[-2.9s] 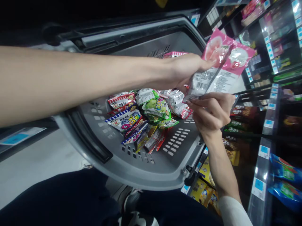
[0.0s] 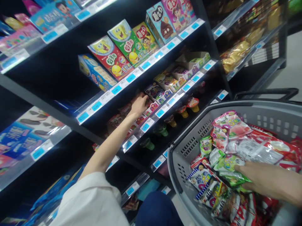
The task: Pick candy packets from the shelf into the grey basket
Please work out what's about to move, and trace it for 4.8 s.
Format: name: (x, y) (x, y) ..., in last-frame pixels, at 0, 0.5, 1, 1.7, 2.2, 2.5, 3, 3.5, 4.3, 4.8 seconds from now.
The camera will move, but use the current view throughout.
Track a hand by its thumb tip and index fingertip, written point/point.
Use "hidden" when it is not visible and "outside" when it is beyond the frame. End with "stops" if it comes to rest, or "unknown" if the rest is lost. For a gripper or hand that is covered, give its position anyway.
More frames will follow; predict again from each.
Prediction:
green apple QQ candy packet: (206, 146) (206, 146) (206, 146) (206, 146) (204, 154) (214, 141) (218, 139) (209, 132) (211, 134) (200, 135)
left hand: (149, 105)/(149, 100) (152, 109)/(154, 105) (146, 100)/(150, 100) (210, 141)/(211, 138) (210, 153)/(215, 141) (213, 146)/(219, 135) (217, 130)/(225, 125) (209, 121)/(212, 112) (213, 123)/(215, 120) (208, 124)/(201, 127)
right hand: (235, 175)/(234, 172) (251, 182)/(238, 176) unknown

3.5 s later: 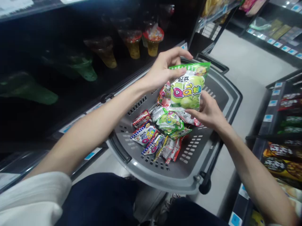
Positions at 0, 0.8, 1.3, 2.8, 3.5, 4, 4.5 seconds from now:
green apple QQ candy packet: (188, 86) (187, 89) (182, 88) (187, 75) (184, 82) (201, 93) (200, 101)
left hand: (186, 71)/(191, 59) (187, 75)/(187, 73) (184, 75)/(173, 77) (182, 62)/(182, 61) (180, 67)/(182, 68) (197, 85)/(203, 84) (180, 98)/(184, 98)
right hand: (185, 111)/(187, 94) (185, 110)/(187, 98) (194, 105)/(189, 97) (202, 97)/(201, 95) (200, 100)/(199, 94) (188, 112)/(202, 87) (193, 110)/(200, 97)

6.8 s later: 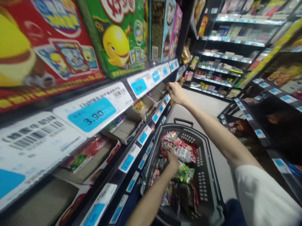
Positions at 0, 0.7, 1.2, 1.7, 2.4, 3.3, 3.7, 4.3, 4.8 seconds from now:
green apple QQ candy packet: (169, 89) (157, 84) stops
green apple QQ candy packet: (184, 171) (184, 171) (184, 171) (185, 170) (199, 162) (200, 156) (202, 157) (202, 150) (205, 150)
left hand: (178, 159)/(176, 155) (181, 172)/(179, 166) (175, 168)/(173, 163) (178, 167)/(175, 162) (190, 151)/(184, 146) (198, 171)/(195, 158) (199, 171)/(195, 159) (194, 158)/(188, 150) (192, 159)/(193, 161)
right hand: (170, 91)/(166, 87) (190, 190)/(188, 185) (185, 191)/(181, 184) (191, 175)/(187, 166) (199, 154)/(195, 153) (204, 145)/(202, 147) (206, 146)/(200, 143) (210, 144)/(206, 143) (206, 144)/(205, 139)

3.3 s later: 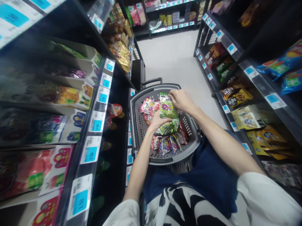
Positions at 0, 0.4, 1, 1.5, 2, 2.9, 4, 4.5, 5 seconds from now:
green apple QQ candy packet: (167, 108) (167, 108) (167, 102) (168, 100) (167, 100) (165, 96) (74, 25) hidden hidden
left hand: (173, 120)/(169, 111) (174, 120)/(169, 112) (167, 112)/(162, 108) (166, 113)/(169, 115) (164, 113)/(168, 115) (167, 104)/(163, 99) (70, 25)/(71, 25) unknown
right hand: (169, 95)/(170, 98) (171, 95)/(167, 95) (174, 91)/(172, 92) (170, 93)/(168, 89) (169, 93)/(170, 88) (163, 93)/(170, 85) (160, 93)/(160, 89) (159, 94)/(158, 91) (157, 94)/(156, 93)

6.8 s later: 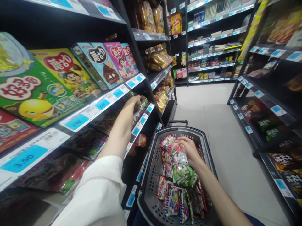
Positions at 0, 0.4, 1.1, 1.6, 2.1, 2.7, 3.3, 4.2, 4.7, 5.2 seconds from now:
green apple QQ candy packet: (143, 101) hidden hidden (132, 101) stops
green apple QQ candy packet: (181, 174) (181, 174) (181, 174) (181, 174) (183, 174) (179, 150) (179, 146) (182, 146) (182, 146) (178, 142)
right hand: (178, 142)/(178, 139) (178, 142)/(178, 139) (188, 139)/(187, 134) (188, 140)/(187, 136) (185, 141)/(183, 137) (184, 151)/(185, 144) (185, 138)/(184, 137) (186, 135)/(186, 135) (185, 133)/(186, 136) (187, 131)/(185, 131)

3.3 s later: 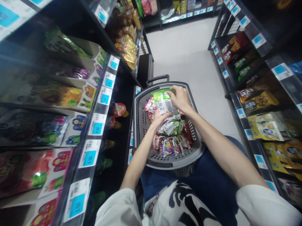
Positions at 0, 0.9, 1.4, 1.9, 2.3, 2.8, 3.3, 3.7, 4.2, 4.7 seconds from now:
green apple QQ candy packet: (164, 103) (165, 102) (165, 102) (160, 99) (155, 104) (164, 93) (164, 94) (164, 94) (162, 93) (168, 97)
right hand: (168, 92)/(168, 92) (169, 88)/(170, 89) (167, 86)/(170, 89) (170, 83)/(167, 84) (157, 95)/(161, 93) (168, 81)/(172, 84) (168, 81)/(173, 85) (168, 81)/(173, 85) (170, 82)/(171, 85) (163, 82)/(164, 88)

